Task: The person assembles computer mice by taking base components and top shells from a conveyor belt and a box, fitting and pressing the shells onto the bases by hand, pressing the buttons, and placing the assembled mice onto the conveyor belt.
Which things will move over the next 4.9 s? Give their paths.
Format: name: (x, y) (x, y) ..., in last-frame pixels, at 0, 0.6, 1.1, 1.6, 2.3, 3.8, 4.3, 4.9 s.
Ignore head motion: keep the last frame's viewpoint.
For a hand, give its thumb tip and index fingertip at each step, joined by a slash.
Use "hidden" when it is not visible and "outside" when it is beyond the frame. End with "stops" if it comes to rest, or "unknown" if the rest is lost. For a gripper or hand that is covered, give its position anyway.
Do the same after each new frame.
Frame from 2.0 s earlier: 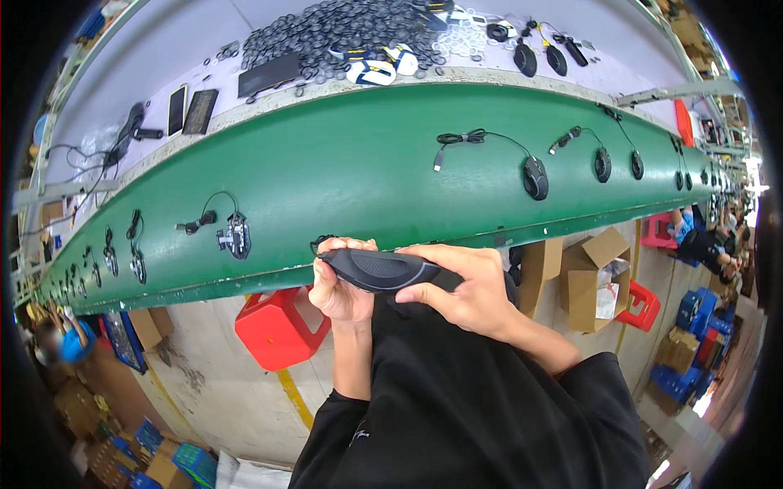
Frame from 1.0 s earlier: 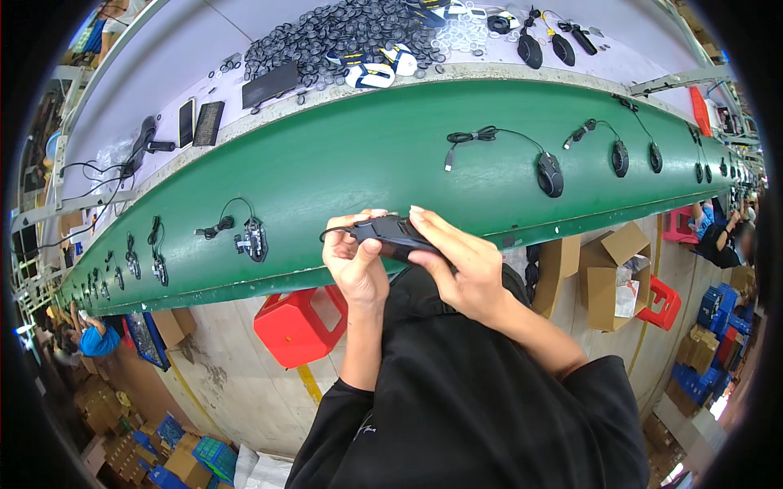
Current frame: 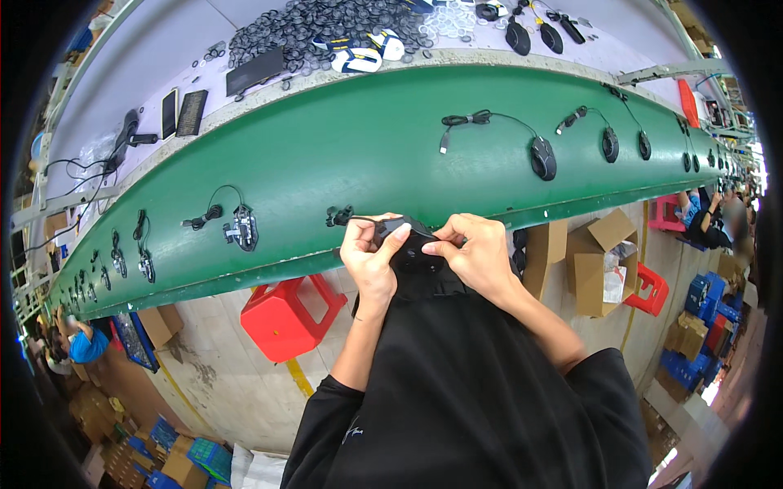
black wired mouse: (407, 238) (415, 245) (400, 237) (401, 241) (334, 229) (265, 293) (280, 271) (446, 175)
left hand: (404, 226)/(382, 223) (400, 239)/(383, 238) (390, 247)/(373, 247) (384, 254)/(371, 242) (341, 256)/(335, 223) (331, 282)/(328, 254) (357, 282)/(345, 250) (261, 224)/(233, 230)
right hand: (428, 246)/(440, 236) (425, 261)/(437, 246) (404, 265)/(411, 239) (412, 281)/(443, 276) (386, 277)/(375, 239) (392, 295)/(384, 243) (389, 285)/(383, 239) (476, 176)/(487, 172)

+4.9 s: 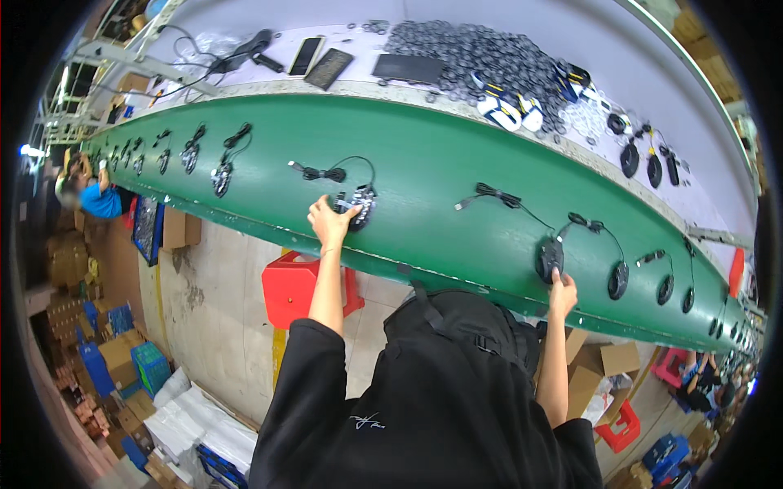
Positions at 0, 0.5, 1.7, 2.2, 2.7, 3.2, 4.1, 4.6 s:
black wired mouse: (551, 259) (572, 264) stops
wired mouse base with circuit board: (358, 208) (412, 234) (426, 244) (419, 249) (416, 248) (415, 246) (420, 247) (428, 251)
left hand: (360, 208)/(327, 197) (428, 249)/(419, 240) (438, 251)/(416, 201) (433, 257)/(409, 200) (431, 256)/(407, 200) (433, 256)/(409, 199) (426, 274)/(416, 203) (443, 263)/(433, 219)
right hand: (558, 267)/(566, 267) (418, 230)/(418, 228) (449, 266)/(453, 248) (440, 275)/(447, 256) (440, 273)/(446, 254) (437, 271)/(446, 253) (437, 271)/(439, 256) (438, 278)/(455, 239)

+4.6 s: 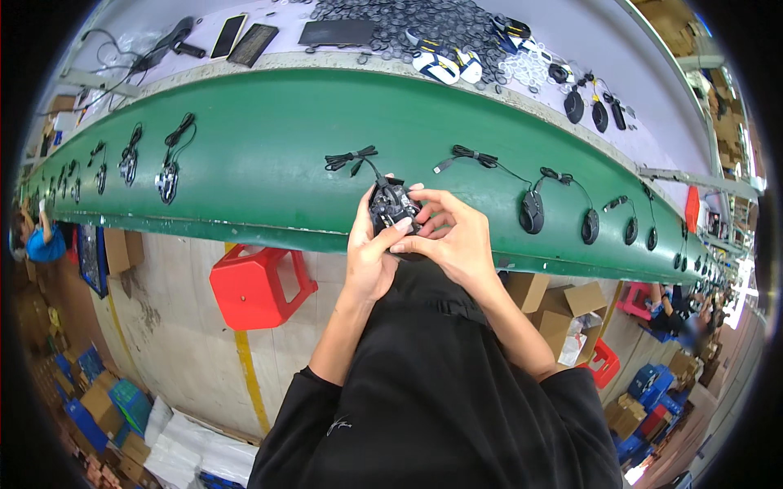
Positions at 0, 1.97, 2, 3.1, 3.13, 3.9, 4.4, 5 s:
wired mouse base with circuit board: (394, 210) (379, 255) (377, 255) (376, 210) (374, 209) (379, 208) (365, 207) (409, 243)
black mouse top shell: hidden (455, 228) (448, 213) (390, 201) (389, 202) (392, 203) (377, 205) (415, 231)
left hand: (410, 222)/(390, 179) (388, 245)/(380, 229) (385, 245)/(377, 229) (348, 181)/(373, 155) (347, 181)/(375, 155) (359, 170)/(383, 159) (346, 176)/(366, 148) (418, 232)/(405, 196)
right hand: (405, 240)/(416, 195) (450, 236)/(463, 215) (444, 225)/(458, 206) (394, 228)/(412, 177) (391, 231)/(408, 181) (382, 232)/(399, 179) (365, 237)/(388, 177) (407, 258)/(438, 199)

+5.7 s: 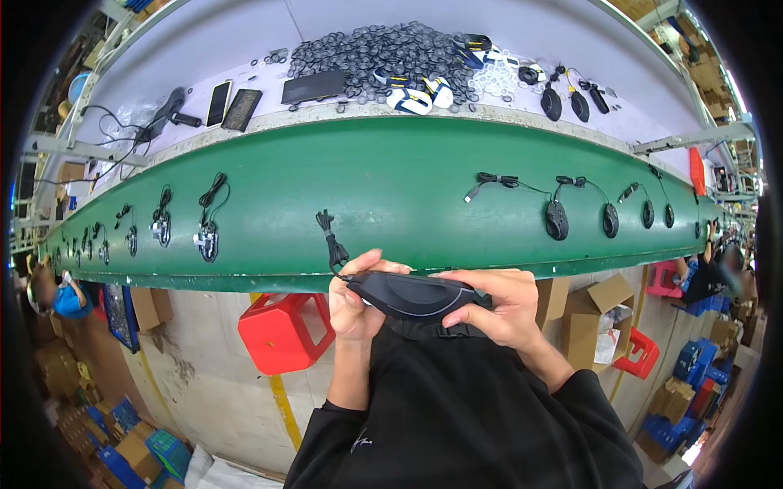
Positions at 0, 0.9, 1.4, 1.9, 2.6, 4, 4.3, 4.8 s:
wired mouse base with circuit board: (410, 307) (422, 289) (409, 270) (409, 266) (395, 253) (388, 235) (397, 234) (394, 239)
black mouse top shell: (412, 293) (422, 275) (412, 259) (411, 255) (397, 245) (393, 227) (402, 226) (399, 232)
left hand: (338, 299)/(364, 267) (393, 299)/(407, 244) (390, 262)/(385, 237) (396, 254)/(385, 235) (364, 254)/(365, 228) (356, 214)/(391, 198) (369, 205)/(412, 194) (371, 228)/(398, 181)
right hand: (442, 313)/(443, 273) (469, 255)/(457, 259) (425, 288)/(442, 240) (428, 273)/(439, 246) (424, 274)/(438, 242) (414, 262)/(440, 212) (434, 251)/(440, 219) (423, 263)/(443, 218)

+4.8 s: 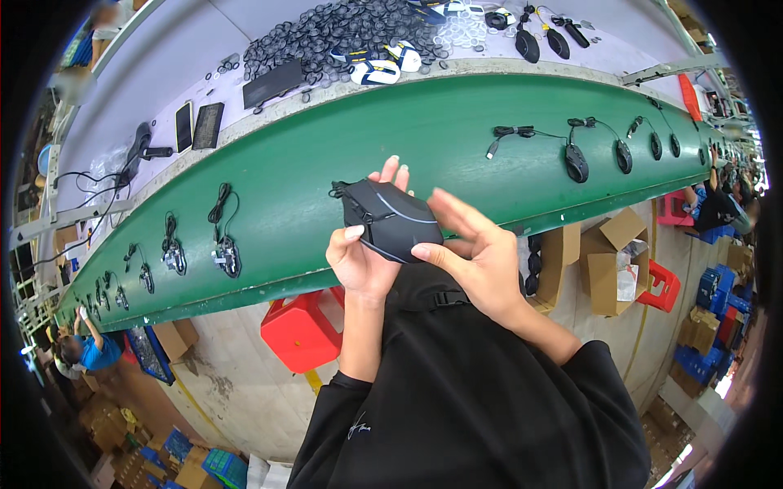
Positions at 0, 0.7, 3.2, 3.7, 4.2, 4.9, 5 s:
wired mouse base with circuit board: (387, 229) (389, 245) (477, 171) (477, 184) stops
black mouse top shell: (390, 220) (387, 252) (474, 168) (477, 182) stops
wired mouse base with circuit board: (228, 256) (228, 256) (228, 256) (228, 256) (228, 256) (259, 252) (260, 255)
left hand: (357, 227)/(377, 166) (335, 255)/(348, 224) unknown
right hand: (420, 253)/(433, 198) (423, 269)/(422, 236) (482, 185)/(491, 173) (664, 462)/(679, 460) unknown

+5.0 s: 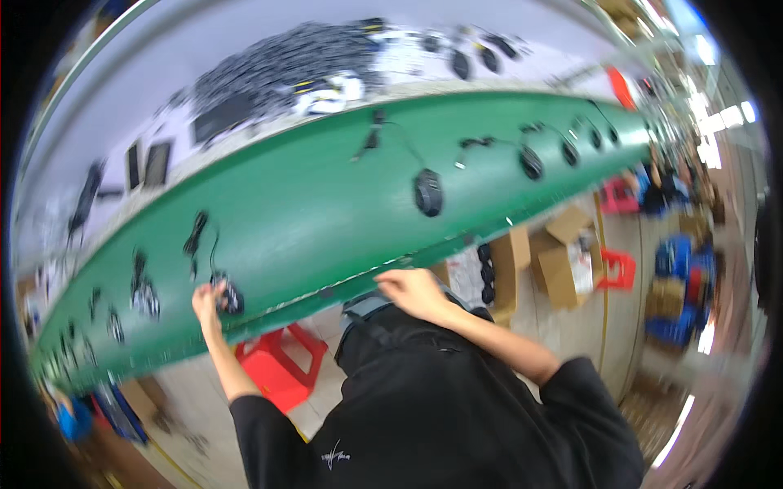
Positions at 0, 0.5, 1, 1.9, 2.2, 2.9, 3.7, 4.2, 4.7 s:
wired mouse base with circuit board: (226, 293) (294, 282) (316, 272) (334, 279) (331, 292) (323, 300) (312, 290) stops
left hand: (224, 282)/(212, 284) (276, 278)/(285, 275) (300, 273)/(319, 264) (340, 288)/(307, 249) (333, 302)/(282, 257) (326, 321)/(270, 263) (313, 324)/(262, 252) (313, 325)/(264, 252) (318, 297)/(283, 246)
right hand: (383, 286)/(380, 279) (305, 291)/(295, 274) (330, 278)/(323, 276) (356, 284)/(356, 268) (354, 304)/(350, 286) (342, 329)/(337, 313) (332, 319)/(325, 302) (326, 316)/(313, 302) (331, 306)/(327, 272)

